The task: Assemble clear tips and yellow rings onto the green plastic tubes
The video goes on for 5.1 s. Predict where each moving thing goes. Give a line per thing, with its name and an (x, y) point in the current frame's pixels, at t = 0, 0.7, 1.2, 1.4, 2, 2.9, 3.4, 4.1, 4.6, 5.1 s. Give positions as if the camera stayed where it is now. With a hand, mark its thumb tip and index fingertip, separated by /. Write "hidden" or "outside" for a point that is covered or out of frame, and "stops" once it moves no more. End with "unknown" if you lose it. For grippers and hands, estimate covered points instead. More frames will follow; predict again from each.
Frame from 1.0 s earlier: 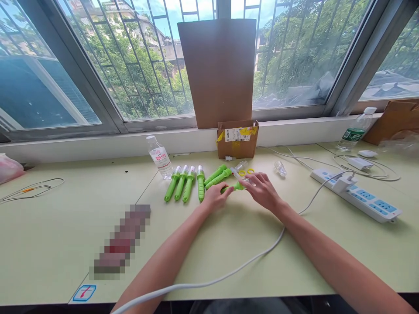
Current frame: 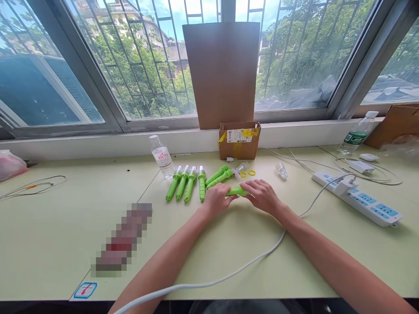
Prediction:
green plastic tube with clear tip: (234, 191) (233, 198) (234, 198) (236, 197) (235, 197) (234, 201) (235, 197) (237, 198) (233, 201) (237, 198)
left hand: (238, 196)/(230, 195) (237, 206)/(226, 209) (227, 199)/(227, 200) (227, 197)/(226, 198) (240, 200)/(227, 207) (235, 213)/(226, 212) (230, 201)/(228, 202) (225, 195)/(227, 196) (238, 214)/(225, 214) (228, 199)/(228, 199)
right hand: (244, 193)/(241, 186) (248, 190)/(242, 191) (254, 199)/(249, 197) (254, 197)/(249, 196) (253, 190)/(247, 191) (247, 190)/(244, 192) (253, 192)/(249, 194) (253, 199)/(249, 198) (246, 191)/(241, 192) (254, 199)/(248, 197)

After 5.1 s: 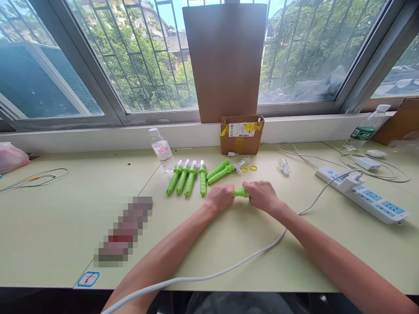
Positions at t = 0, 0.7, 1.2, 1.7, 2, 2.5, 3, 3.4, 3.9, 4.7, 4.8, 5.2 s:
green plastic tube with clear tip: (238, 193) (235, 194) (237, 191) (236, 190) (239, 187) (218, 167) (197, 168) (205, 177) stops
green plastic tube: (221, 174) (221, 174) (221, 174) (221, 174) (221, 174) (221, 174) (221, 174) (221, 174) (221, 174) (223, 183) stops
left hand: (228, 194)/(229, 194) (237, 202)/(227, 203) (234, 194)/(232, 197) (232, 191)/(229, 191) (234, 188)/(233, 186) (218, 172)/(212, 164) (198, 175)/(196, 167) (199, 179)/(198, 172) (200, 177)/(200, 175) (229, 186)/(231, 179) stops
right hand: (255, 194)/(250, 192) (247, 184)/(245, 186) (252, 181)/(250, 186) (252, 181)/(249, 184) (254, 183)/(247, 180) (247, 182)/(245, 169) (249, 184)/(243, 169) (249, 183)/(242, 170) (248, 185)/(242, 173) (253, 179)/(251, 169) stops

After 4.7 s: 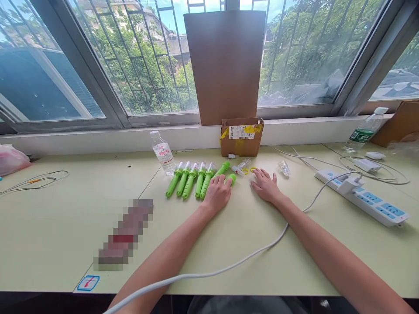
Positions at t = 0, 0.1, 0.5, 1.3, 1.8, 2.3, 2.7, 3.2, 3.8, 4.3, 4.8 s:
yellow ring: (253, 169) (254, 169) (255, 172) (261, 168) (258, 171) (259, 174) (257, 179) (262, 178) (264, 175) (250, 181) hidden
right hand: (253, 182)/(251, 172) (253, 183)/(252, 171) (253, 182)/(252, 172) (262, 176)/(256, 172) (258, 174)/(255, 176) (257, 177)/(258, 184) (251, 178)/(257, 188) (258, 174)/(252, 184) (261, 174)/(258, 175) (249, 185)/(245, 184) (248, 181)/(251, 191)

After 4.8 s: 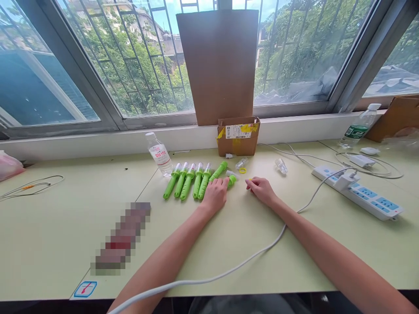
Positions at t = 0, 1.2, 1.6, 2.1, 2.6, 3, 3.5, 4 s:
green plastic tube: (223, 187) (238, 192) (237, 192) (238, 193) (239, 196) stops
left hand: (225, 188)/(229, 179) (235, 196)/(244, 189) (233, 196)/(244, 189) (235, 198)/(245, 191) (240, 201)/(246, 193) (241, 202)/(246, 194) (243, 204)/(247, 195) (244, 200)/(247, 194)
right hand: (246, 179)/(249, 190) (249, 175)/(255, 185) (249, 175)/(254, 187) (248, 175)/(243, 184) (248, 174)/(239, 187) (250, 173)/(238, 186) (250, 177)/(235, 187) (251, 174)/(238, 183)

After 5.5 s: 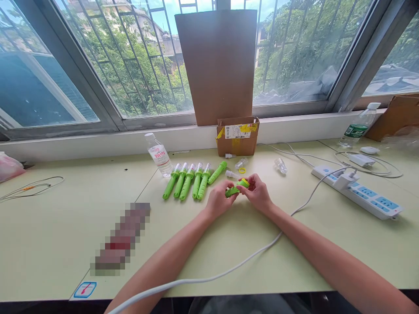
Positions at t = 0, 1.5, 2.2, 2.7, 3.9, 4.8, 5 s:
right hand: (238, 188)/(248, 185) (244, 182)/(246, 183) (245, 182)/(245, 180) (243, 184)/(243, 178) (241, 185)/(245, 185) (242, 184)/(248, 185) (242, 184)/(249, 184)

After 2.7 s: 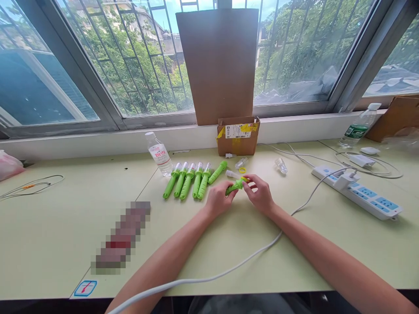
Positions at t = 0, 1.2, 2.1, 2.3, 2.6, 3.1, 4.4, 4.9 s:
right hand: (243, 184)/(243, 178) (241, 185)/(245, 185) (242, 184)/(248, 185) (242, 185)/(249, 185) (242, 185)/(249, 184) (241, 187)/(247, 184) stops

